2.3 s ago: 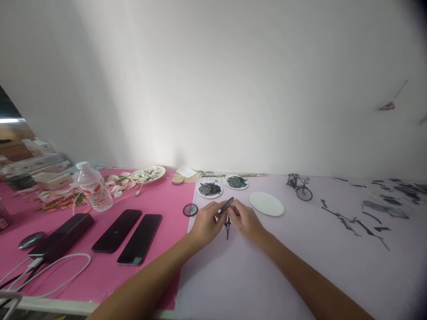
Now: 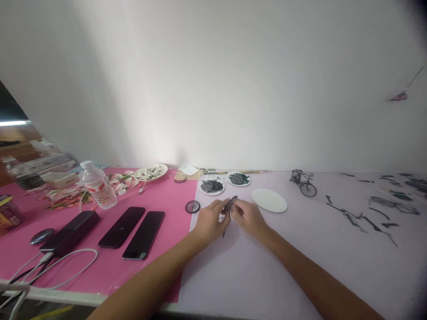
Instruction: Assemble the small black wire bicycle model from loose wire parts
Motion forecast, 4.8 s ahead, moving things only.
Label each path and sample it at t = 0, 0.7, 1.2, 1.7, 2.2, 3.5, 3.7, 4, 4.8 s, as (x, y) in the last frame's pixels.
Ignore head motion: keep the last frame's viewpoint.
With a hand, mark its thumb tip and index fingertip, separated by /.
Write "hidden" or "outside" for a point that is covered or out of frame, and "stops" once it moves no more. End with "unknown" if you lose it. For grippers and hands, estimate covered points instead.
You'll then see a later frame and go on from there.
left hand: (228, 212)/(232, 198) (227, 209)/(232, 198) (228, 209)/(232, 198) (227, 210)/(232, 199) (227, 209)/(232, 199) (225, 206)/(227, 205) (225, 206)/(227, 208) (226, 207)/(224, 214) (226, 210)/(225, 215)
right hand: (232, 208)/(234, 214) (233, 205)/(235, 211) (233, 205)/(235, 211) (231, 201)/(236, 212) (232, 205)/(234, 212) (232, 205)/(229, 203) (232, 205)/(229, 204) (231, 206)/(228, 206) (229, 208)/(227, 208)

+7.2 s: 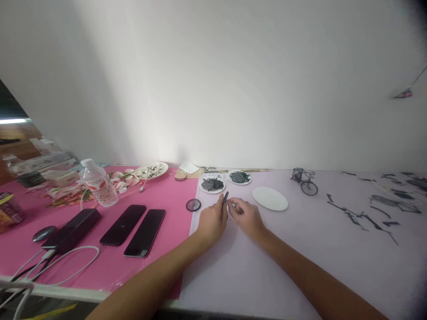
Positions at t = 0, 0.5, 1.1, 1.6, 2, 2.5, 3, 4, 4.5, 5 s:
partly assembled black miniature bicycle: (225, 204) (223, 203) (225, 205) (225, 204) (225, 208) (226, 216) (226, 217) (227, 216) (225, 217) (225, 209)
left hand: (225, 206)/(223, 194) (224, 206)/(222, 195) (223, 208)/(222, 194) (225, 204)/(225, 194) (227, 203)/(229, 209) (225, 203)/(227, 209) (224, 206)/(218, 191) (225, 207)/(222, 191) (225, 206)/(227, 210) (228, 208)/(228, 210)

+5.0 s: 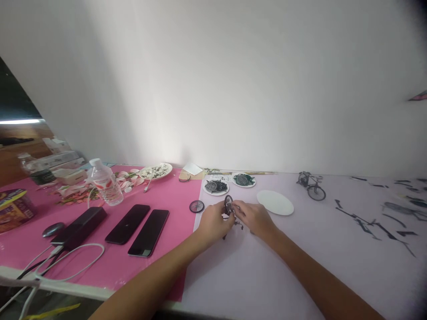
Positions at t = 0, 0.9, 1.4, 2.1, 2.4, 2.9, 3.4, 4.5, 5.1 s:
left hand: (232, 212)/(232, 213) (232, 206)/(231, 218) (232, 207)/(233, 214) (233, 213)/(231, 192) (232, 211)/(231, 192) (230, 211)/(230, 194) (231, 208)/(229, 199) (228, 209)/(226, 197) (227, 208)/(225, 196)

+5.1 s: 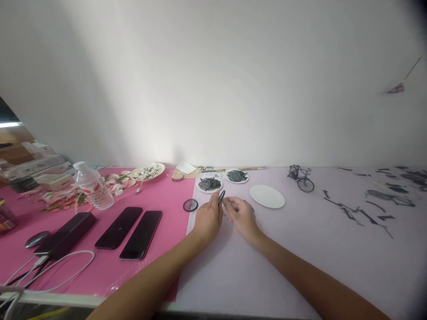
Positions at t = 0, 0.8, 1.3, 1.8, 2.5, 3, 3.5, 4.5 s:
left hand: (220, 205)/(218, 192) (222, 205)/(219, 195) (222, 205)/(223, 206) (222, 204)/(222, 196) (222, 203)/(226, 201) (223, 213)/(226, 195) (226, 207)/(230, 194) (225, 206)/(220, 206)

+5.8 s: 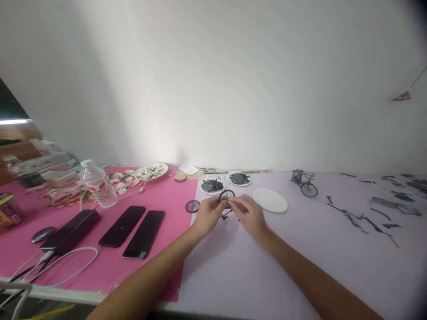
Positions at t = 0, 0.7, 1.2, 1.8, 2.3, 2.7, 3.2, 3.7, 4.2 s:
left hand: (228, 200)/(230, 204) (230, 202)/(231, 198) (230, 203)/(232, 201) (230, 203)/(233, 201) (230, 204)/(233, 200) (230, 203)/(225, 195) (230, 208)/(228, 197) (231, 210)/(230, 194) (229, 216)/(233, 201)

